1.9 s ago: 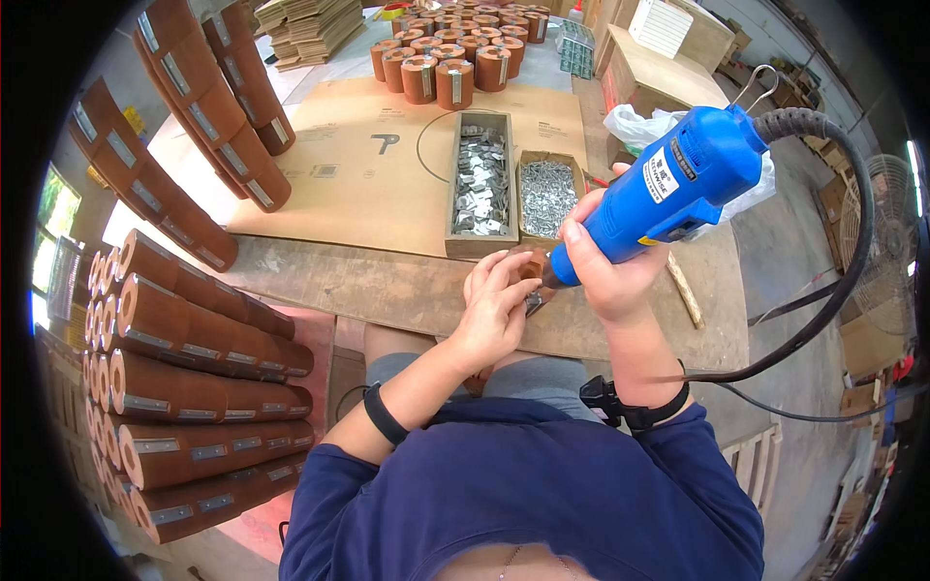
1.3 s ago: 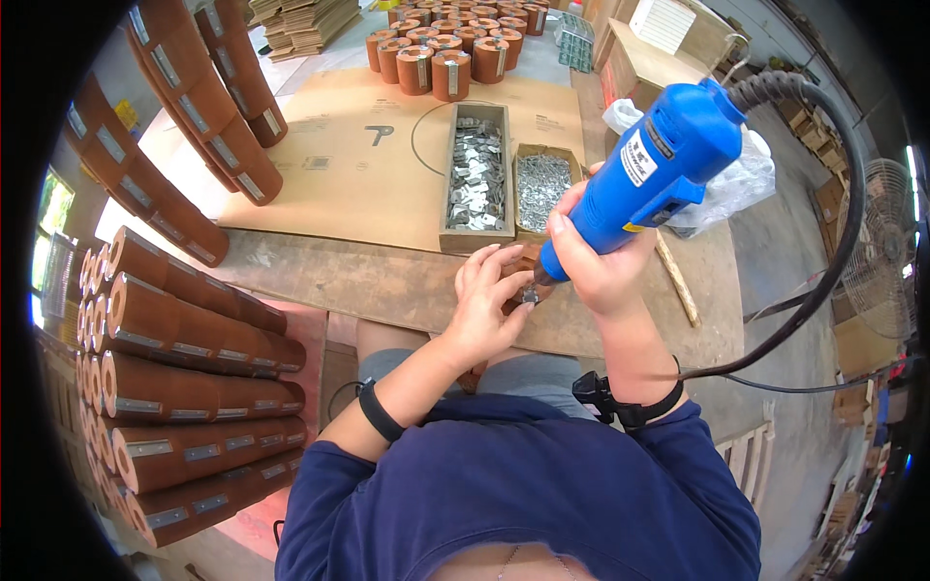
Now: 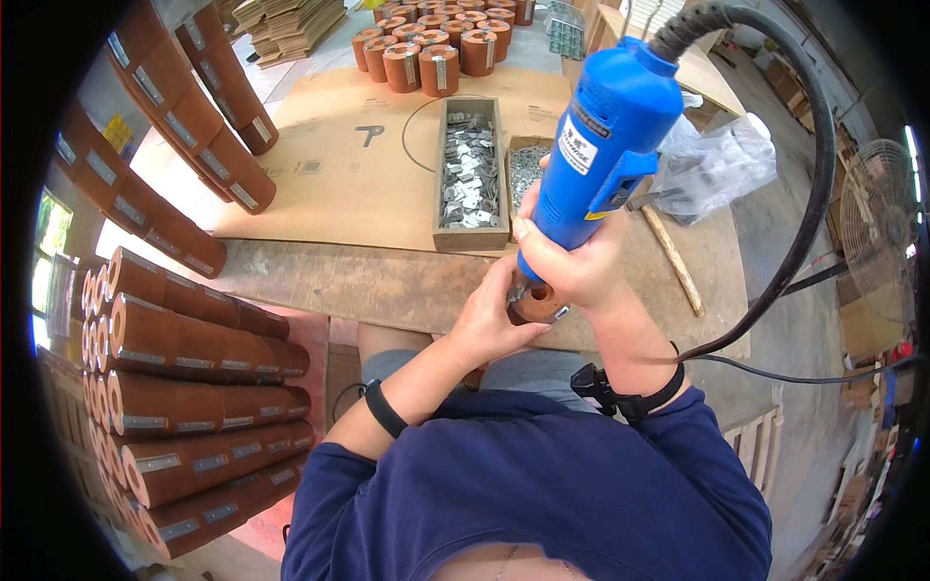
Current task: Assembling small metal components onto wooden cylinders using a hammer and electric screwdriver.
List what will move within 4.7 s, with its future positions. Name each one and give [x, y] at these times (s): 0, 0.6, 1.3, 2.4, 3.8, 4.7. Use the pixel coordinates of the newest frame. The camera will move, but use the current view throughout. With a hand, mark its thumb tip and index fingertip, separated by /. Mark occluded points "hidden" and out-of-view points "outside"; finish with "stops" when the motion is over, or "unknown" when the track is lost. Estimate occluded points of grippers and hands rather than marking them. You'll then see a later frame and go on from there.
blue electric screwdriver: [593, 163] [577, 162] [689, 240] [644, 284] stops
brown wooden cylinder: [539, 299] [535, 299] [537, 291] [532, 295] [524, 274] [520, 275]
left hand: [548, 329]/[526, 258] [542, 326]/[525, 259] [531, 319]/[525, 266] [509, 330]/[515, 284] [510, 305]/[524, 271] [464, 205]/[461, 198]
right hand: [525, 222]/[547, 157] [514, 230]/[534, 165] [679, 231]/[684, 203] [638, 271]/[640, 268] stops

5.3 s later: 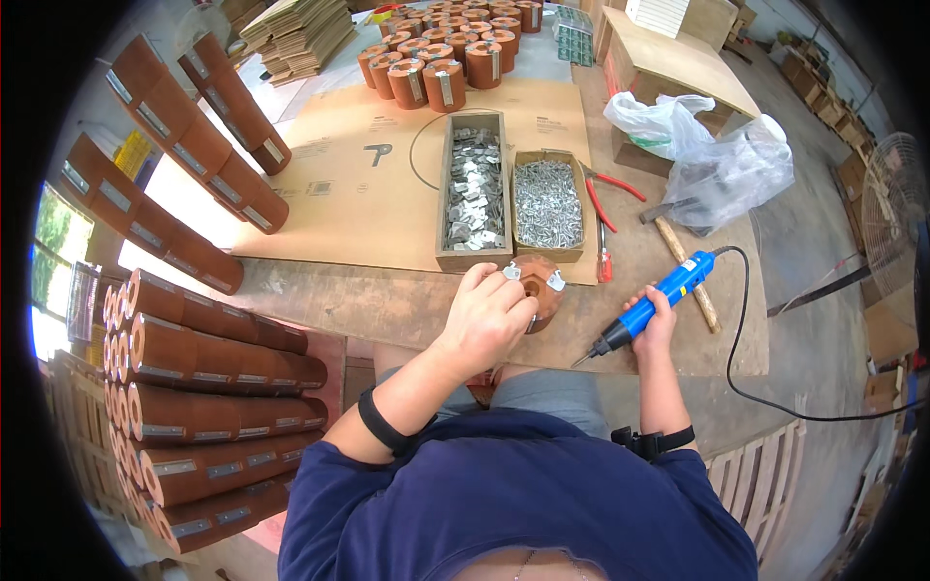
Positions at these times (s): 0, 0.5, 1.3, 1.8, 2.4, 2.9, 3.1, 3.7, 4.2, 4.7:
left hand: [525, 309]/[529, 307] [531, 331]/[533, 310] [534, 335]/[531, 300] [531, 334]/[532, 305] [534, 330]/[531, 307] [534, 333]/[529, 304] [536, 318]/[528, 282] [535, 235]/[532, 221] [526, 230]/[532, 224] [533, 225]/[536, 217]

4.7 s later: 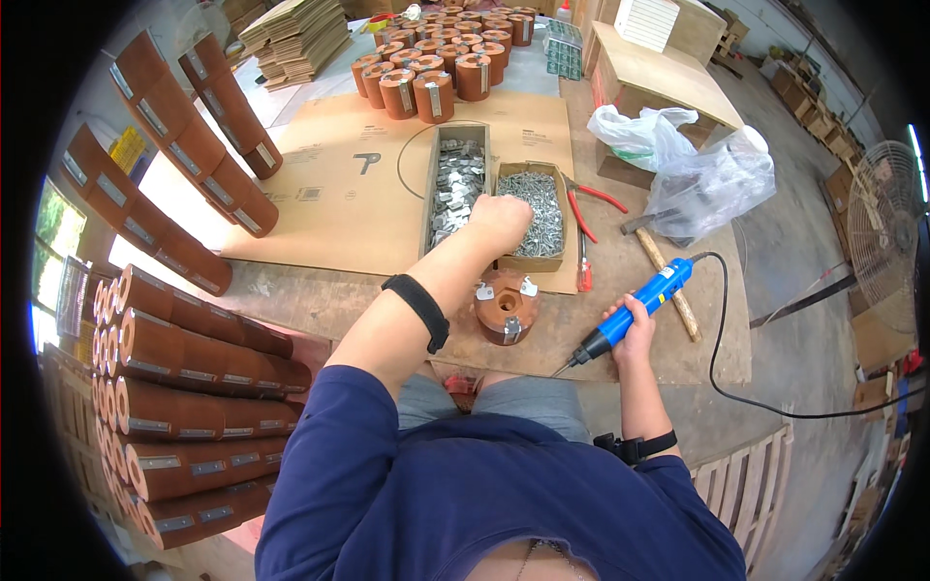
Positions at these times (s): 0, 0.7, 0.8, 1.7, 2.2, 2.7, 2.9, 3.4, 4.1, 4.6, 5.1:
blue electric screwdriver: [635, 309] [678, 274] [686, 272] [692, 289] [659, 226] [630, 220] [611, 211] [587, 190] [589, 192] [661, 228] [672, 285]
small silver screw: hidden [496, 336] [500, 335] [519, 338] hidden hidden hidden hidden hidden hidden hidden
left hand: [514, 235]/[518, 227] [489, 337]/[481, 326] [495, 342]/[486, 330] [515, 349]/[513, 338] [505, 341]/[519, 311] [509, 343]/[518, 310] [513, 343]/[517, 306] [524, 342]/[514, 306] stops
right hand: [627, 297]/[633, 293] [674, 271]/[675, 239] [682, 267]/[685, 226] [646, 297]/[691, 216] [570, 249]/[622, 184] [541, 260]/[584, 190] [526, 257]/[564, 192] [512, 248]/[536, 189] [515, 243]/[543, 186] [602, 235]/[638, 177] [667, 269]/[671, 260]

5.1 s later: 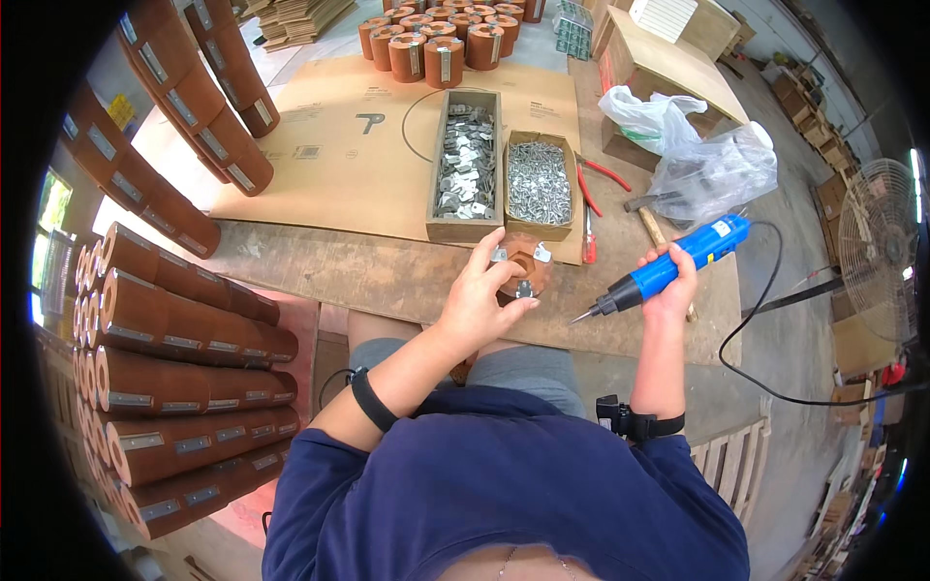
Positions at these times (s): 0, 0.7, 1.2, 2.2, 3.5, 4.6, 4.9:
blue electric screwdriver: [674, 263] [636, 282] stops
left hand: [531, 306]/[520, 271] [511, 302]/[495, 234] [514, 304]/[497, 247] [510, 294]/[508, 258] [521, 312]/[514, 280] [532, 307]/[544, 257] [523, 310]/[528, 263]
right hand: [672, 247]/[674, 239] [628, 268]/[632, 265] stops

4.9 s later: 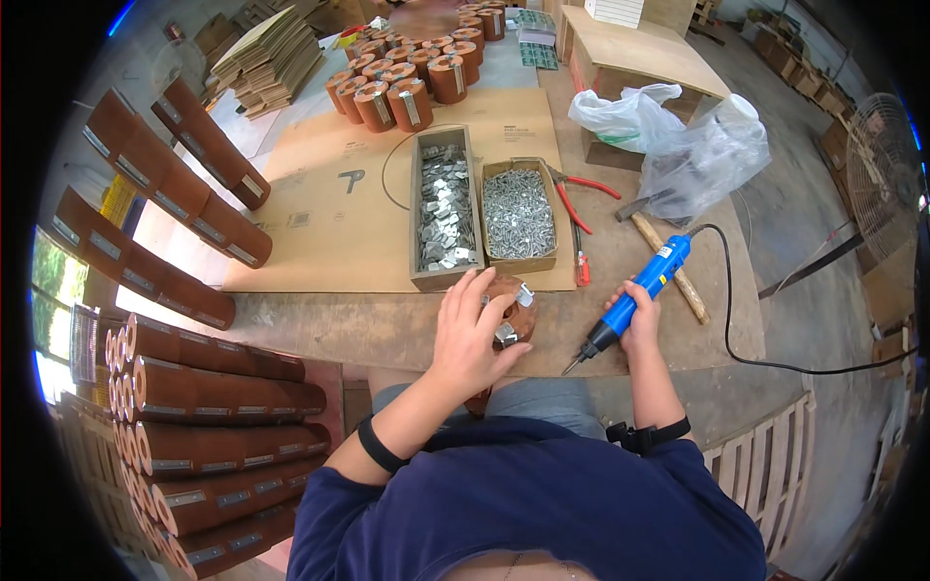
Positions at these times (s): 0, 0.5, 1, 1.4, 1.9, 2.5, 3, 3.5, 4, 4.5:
blue electric screwdriver: [638, 293] [637, 298] [635, 302] [641, 309] [650, 304] [656, 291] [657, 270] [638, 292] [645, 285] [639, 296]
brown wooden cylinder: [507, 311] [508, 317] [456, 102] [447, 96] [448, 101] [448, 88] stops
brown wooden cylinder: hidden hidden hidden hidden hidden [107, 139] [107, 139] [93, 170] [119, 127] [186, 114]
left hand: [519, 348]/[514, 303] [500, 349]/[504, 310] [453, 123]/[445, 87] [445, 111]/[436, 88] [430, 108]/[437, 91] [441, 97]/[441, 68] [353, 51]/[345, 15] unknown
right hand: [628, 283]/[634, 277] [627, 289]/[634, 282] [626, 297]/[631, 288] [627, 311]/[633, 298] [626, 314]/[635, 303] [623, 312]/[625, 305] [622, 303]/[624, 293] [626, 284]/[628, 280] [628, 284]/[630, 284] [633, 286]/[635, 284]

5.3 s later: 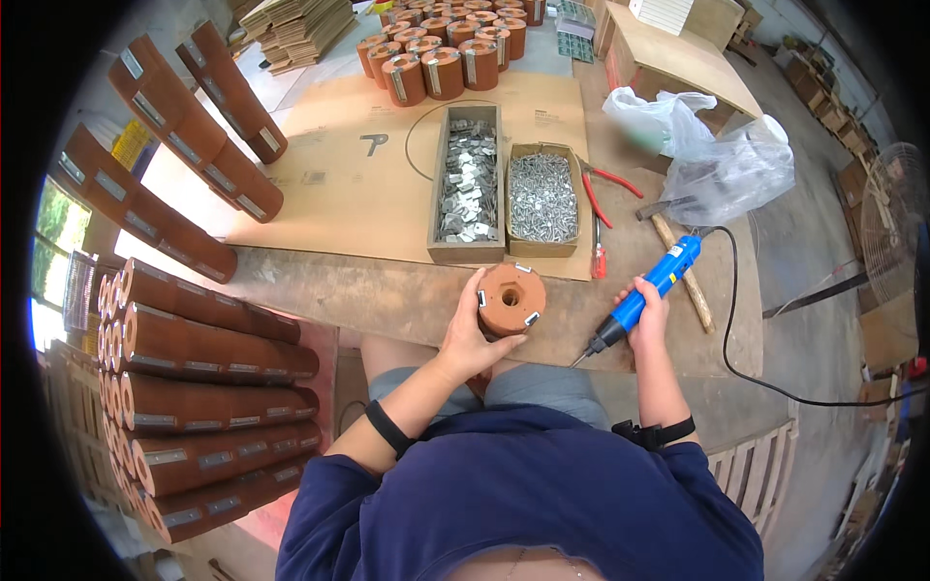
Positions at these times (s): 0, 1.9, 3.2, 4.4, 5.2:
left hand: [523, 342]/[482, 271] [476, 232]/[471, 225] [501, 320]/[515, 313] [513, 335]/[512, 308] [525, 218]/[533, 207]

